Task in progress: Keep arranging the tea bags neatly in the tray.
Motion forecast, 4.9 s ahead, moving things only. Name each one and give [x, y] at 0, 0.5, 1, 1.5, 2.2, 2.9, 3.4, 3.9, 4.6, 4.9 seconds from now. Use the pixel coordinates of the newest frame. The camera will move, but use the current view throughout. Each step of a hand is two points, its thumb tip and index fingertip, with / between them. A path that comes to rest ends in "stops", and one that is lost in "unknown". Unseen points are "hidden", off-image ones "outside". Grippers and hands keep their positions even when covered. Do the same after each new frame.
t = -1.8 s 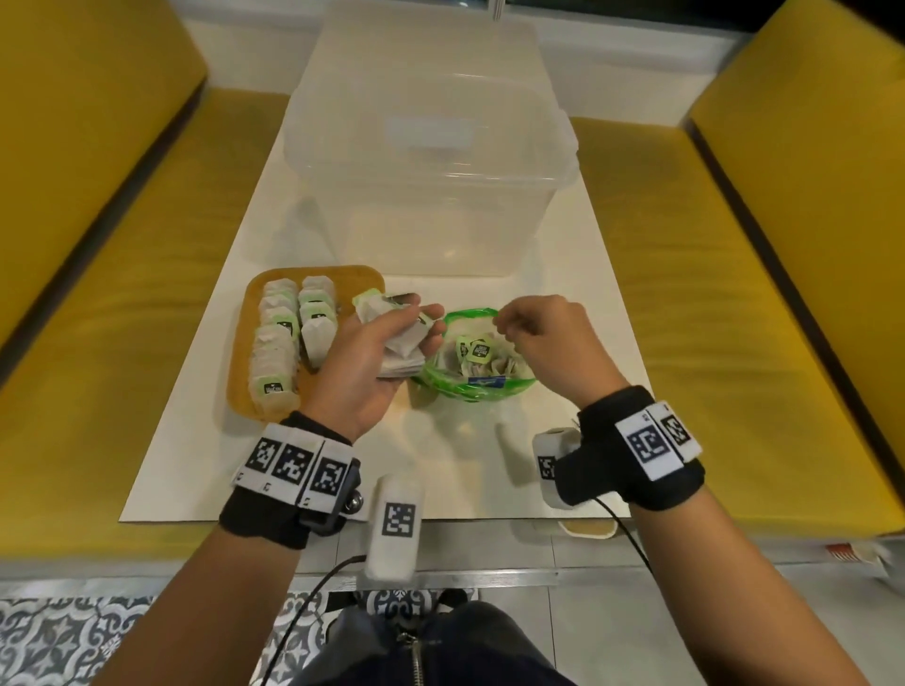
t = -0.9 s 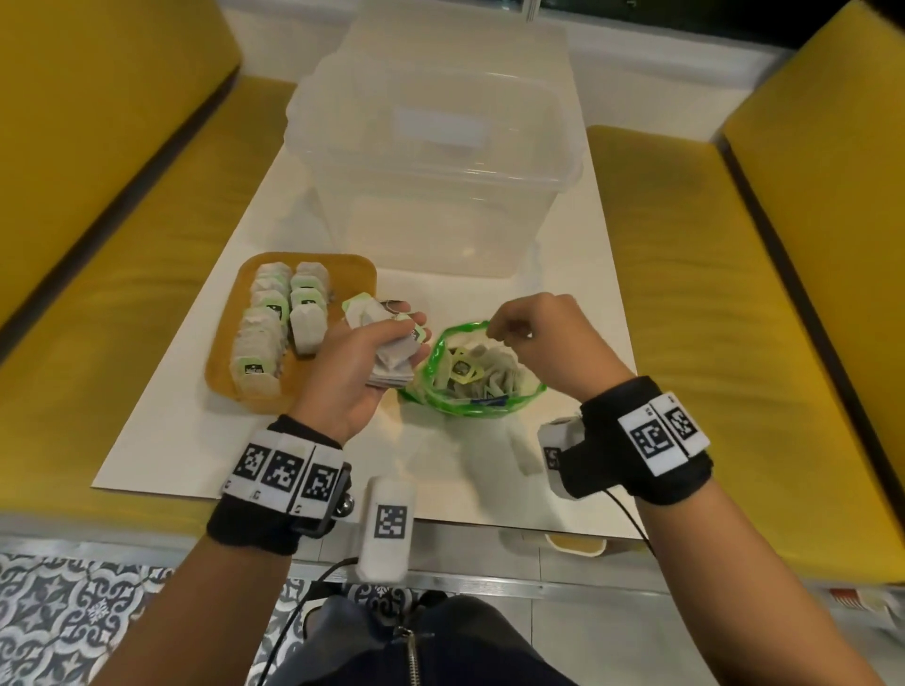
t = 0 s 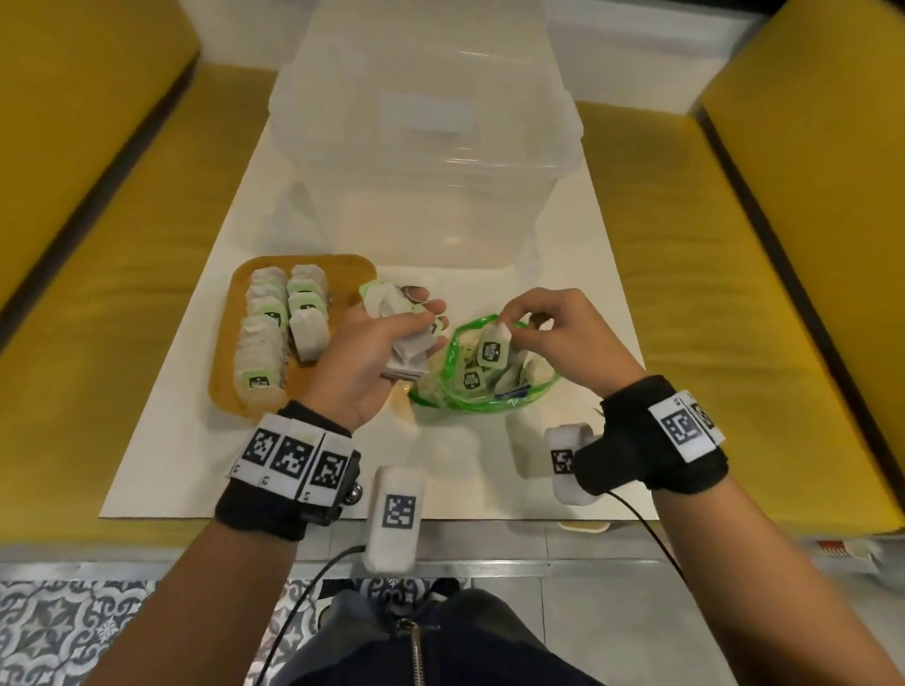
bunch of white tea bags: [402, 328] [404, 345] [435, 350] [347, 376] [287, 379] [229, 360] [217, 363] [205, 355] [235, 341] [236, 338]
white tea bag with green tag: [493, 347] [522, 312] [441, 292] [354, 349] hidden hidden hidden hidden hidden hidden
white tea bag with green tag: hidden hidden hidden hidden [320, 313] [364, 292] [337, 293] [327, 312] [291, 315] [285, 308]
left hand: [433, 314]/[428, 293] [431, 291]/[420, 305] [398, 239]/[471, 274] [362, 297]/[384, 307] [313, 329]/[320, 329] [254, 335]/[249, 318] [255, 335]/[254, 328] [231, 328]/[238, 321] [275, 309]/[271, 304] [265, 302]/[263, 291]
right hand: [511, 336]/[504, 336] [527, 293]/[529, 295] [447, 282]/[450, 286] [377, 332]/[371, 323] [346, 301]/[331, 286] [391, 283]/[374, 282] [359, 303]/[339, 239] [327, 319]/[323, 291] [297, 314]/[294, 288] [317, 288]/[308, 289]

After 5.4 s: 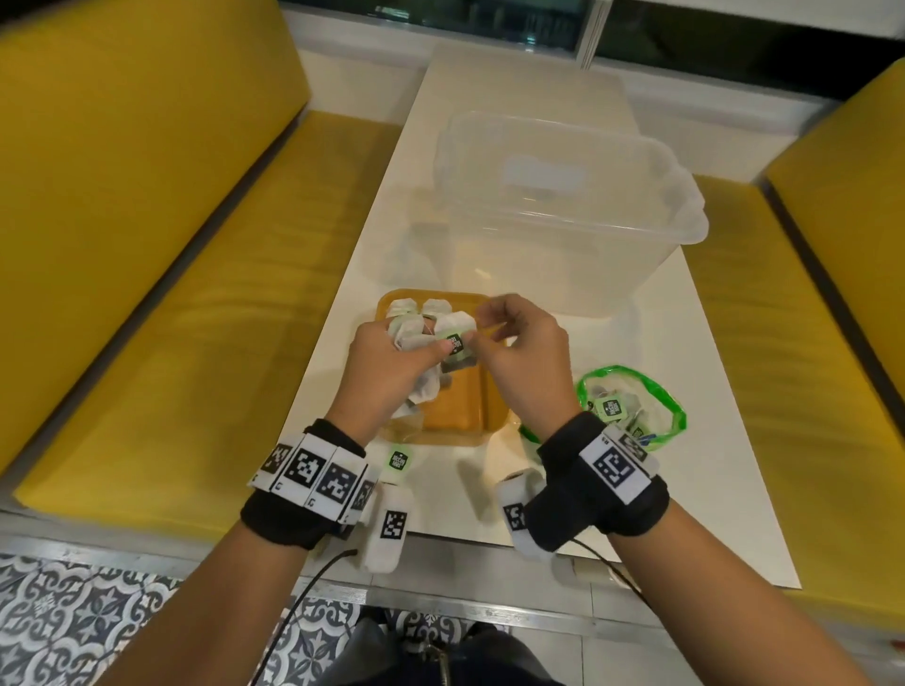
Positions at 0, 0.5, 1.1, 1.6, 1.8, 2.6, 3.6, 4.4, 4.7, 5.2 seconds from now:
bunch of white tea bags: [417, 359] [340, 365] [335, 381] [398, 391] [400, 403] [428, 367] [436, 355] [454, 367] [456, 360] [433, 373]
white tea bag with green tag: [455, 338] [439, 365] [436, 367] hidden hidden hidden hidden hidden hidden hidden
white tea bag with green tag: hidden hidden hidden hidden [408, 365] [465, 279] [449, 270] [466, 254] [461, 256] [470, 376]
left hand: [451, 339]/[442, 333] [369, 325]/[364, 326] [349, 330]/[352, 344] [368, 298]/[432, 331] [385, 312]/[435, 329] [477, 380]/[464, 353] [466, 359]/[452, 345] [495, 368]/[484, 337] [493, 352]/[476, 359] [463, 381]/[448, 348]
right hand: [468, 334]/[474, 313] [454, 354]/[446, 354] [442, 344]/[452, 336] [398, 412]/[388, 373] [425, 383]/[410, 372] [480, 268]/[479, 270] [464, 257]/[461, 259] [487, 235]/[480, 248] [481, 237]/[477, 251] [482, 354]/[468, 362]

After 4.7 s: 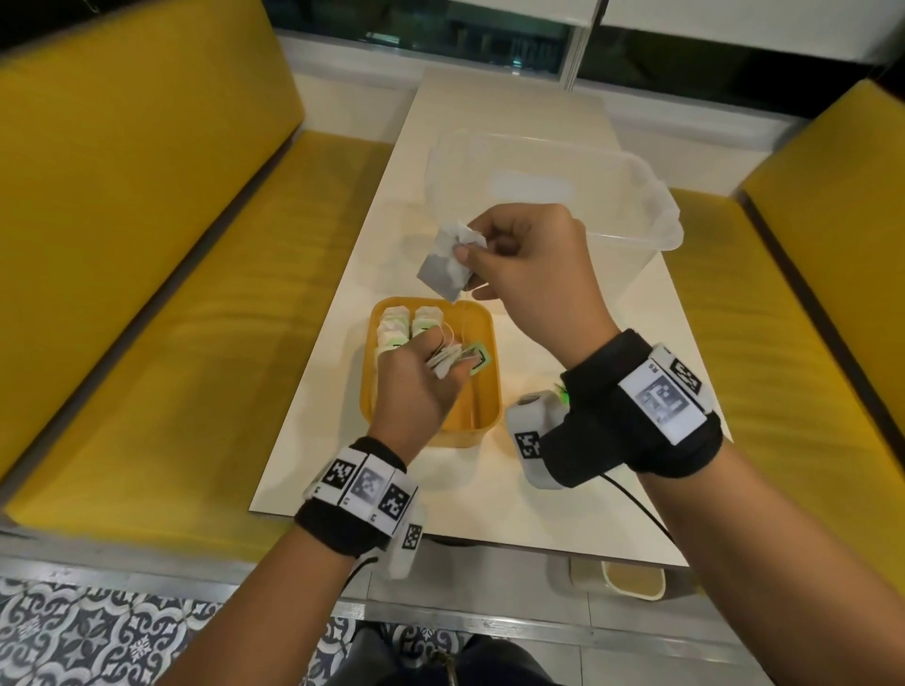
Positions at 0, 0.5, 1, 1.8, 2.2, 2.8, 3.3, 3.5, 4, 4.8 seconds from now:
bunch of white tea bags: [447, 359] [426, 373] [416, 373] [418, 393] [420, 391] [401, 380] [412, 352] [407, 354] [335, 354] [296, 401]
white tea bag with green tag: [450, 260] [461, 375] [463, 383] [432, 354] [429, 354] [448, 344] [449, 330] [441, 332] [439, 332] [431, 388]
left hand: [482, 352]/[466, 358] [454, 380]/[439, 348] [442, 358]/[439, 357] [384, 294]/[460, 322] [398, 281]/[439, 312] [392, 301]/[428, 325] [443, 341]/[446, 354] [447, 357]/[443, 346] [380, 340]/[374, 338] [304, 339]/[316, 355]
right hand: [468, 243]/[465, 256] [472, 354]/[458, 363] [465, 377]/[465, 369] [429, 349]/[431, 336] [428, 354]/[417, 322] [457, 327]/[462, 322] [455, 316]/[453, 311] [454, 312]/[452, 318] [447, 319]/[445, 314] [434, 372]/[437, 364]

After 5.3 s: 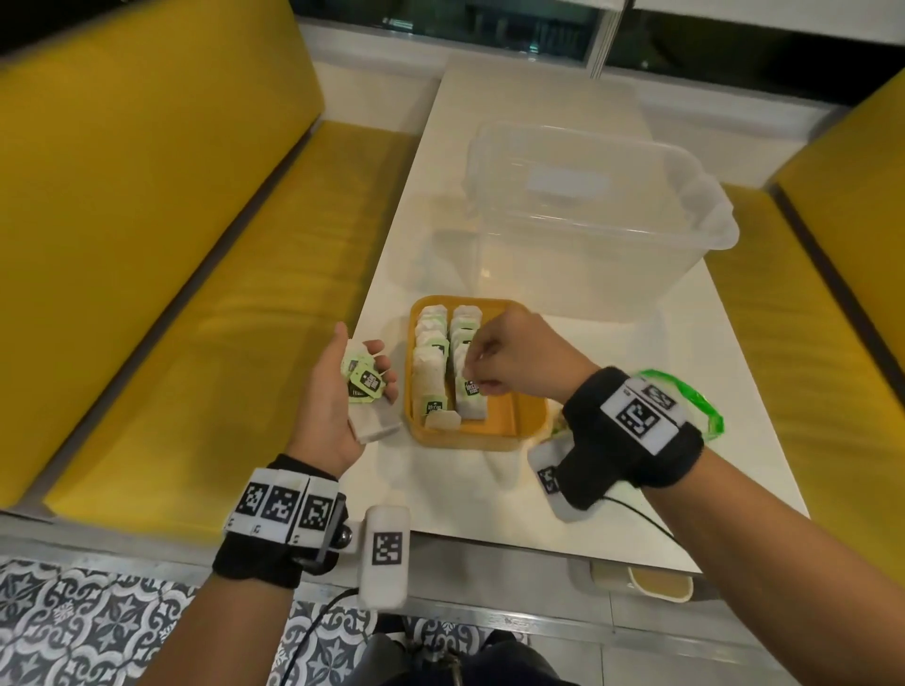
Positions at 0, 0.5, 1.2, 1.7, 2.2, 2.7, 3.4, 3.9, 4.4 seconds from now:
bunch of white tea bags: [366, 390] [416, 379] [456, 382] [485, 396] [477, 407] [465, 397] [470, 369] [443, 393] [410, 379]
white tea bag with green tag: hidden hidden hidden [490, 368] [496, 391] [514, 350] [514, 377] [521, 357] [485, 382]
left hand: [343, 320]/[381, 344] [393, 334]/[447, 343] [429, 324]/[480, 337] [464, 331]/[500, 331] [445, 328]/[509, 342] [463, 343]/[487, 352] [515, 384]/[488, 334] [456, 362]/[466, 354] [420, 369]/[430, 339]
right hand: [467, 372]/[471, 375] [432, 409]/[426, 393] [467, 392]/[460, 377] [497, 359]/[483, 335] [493, 412]/[499, 375] [526, 345]/[519, 325] [519, 367]/[513, 352] [537, 354]/[528, 336] [503, 366]/[488, 353]

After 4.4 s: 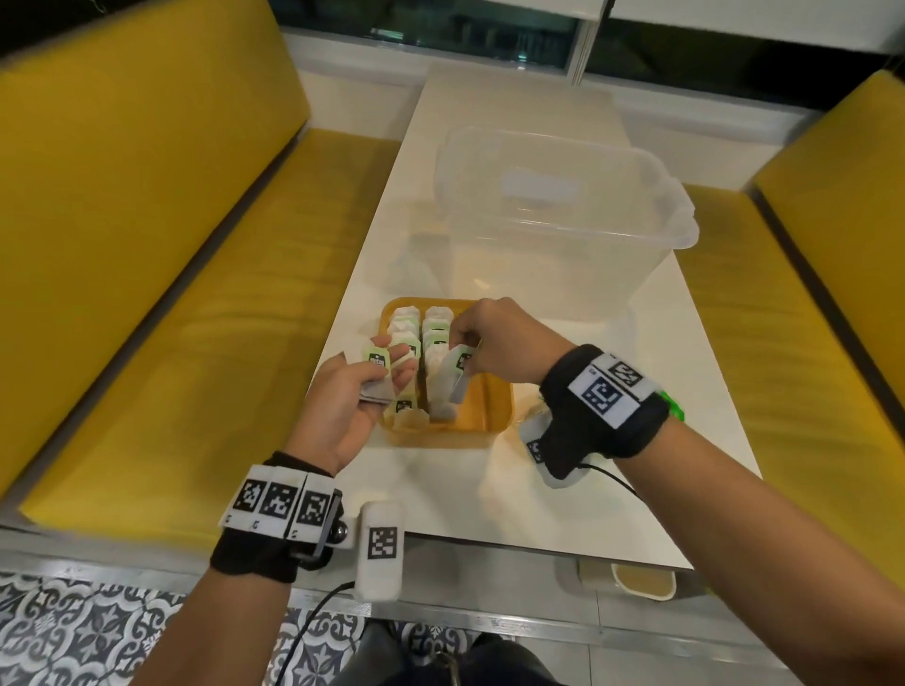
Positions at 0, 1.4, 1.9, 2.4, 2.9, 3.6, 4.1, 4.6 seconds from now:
bunch of white tea bags: [376, 378] [308, 380] [305, 380] [322, 387] [317, 387] [331, 386] [422, 382] [443, 378]
white tea bag with green tag: [451, 380] [442, 401] [449, 402] [446, 404] [443, 404] [439, 404] hidden hidden
left hand: [386, 368]/[396, 339] [325, 376]/[333, 347] [325, 375]/[330, 347] [336, 382]/[344, 356] [332, 384]/[339, 358] [345, 388]/[355, 361] [439, 381]/[451, 361] [421, 328]/[474, 362]
right hand: [468, 364]/[454, 352] [454, 391]/[451, 380] [465, 408]/[468, 382] [461, 396]/[454, 396] [445, 415]/[442, 417] [442, 371]/[441, 375] [432, 371]/[416, 339] [440, 370]/[434, 342]

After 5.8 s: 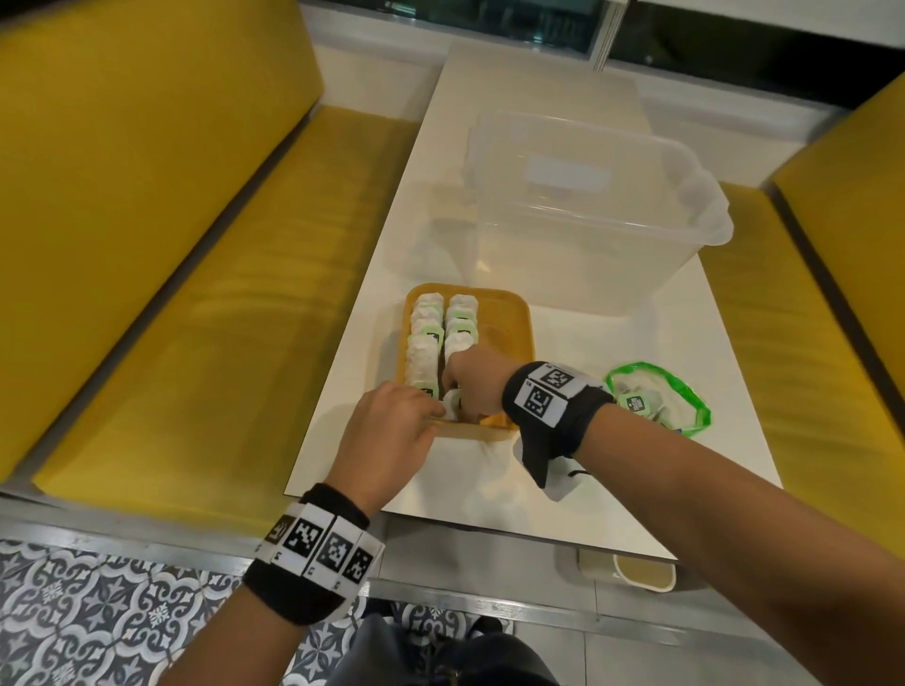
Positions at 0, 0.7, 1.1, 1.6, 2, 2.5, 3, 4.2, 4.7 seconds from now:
green-rimmed plastic bag: [649, 400] [649, 400] [649, 400] [649, 400] [649, 400] [711, 424] [686, 419] [666, 420] [629, 420]
clump of green-tagged tea bags: hidden hidden hidden hidden hidden [616, 412] [617, 416] [652, 393] [639, 392]
left hand: [438, 428]/[446, 412] [442, 414]/[438, 404] [441, 382]/[450, 382] [453, 412]/[452, 404] [568, 384]/[578, 371] [608, 424]/[618, 388] [592, 416]/[609, 381] [679, 404]/[651, 382] [631, 375]/[625, 371]
right hand: [467, 409]/[451, 395] [480, 407]/[478, 382] [489, 390]/[491, 396] [491, 381]/[497, 386] [675, 358]/[661, 358] [608, 439]/[610, 402] [635, 426]/[610, 408] [652, 415]/[643, 377] [652, 402]/[658, 394]

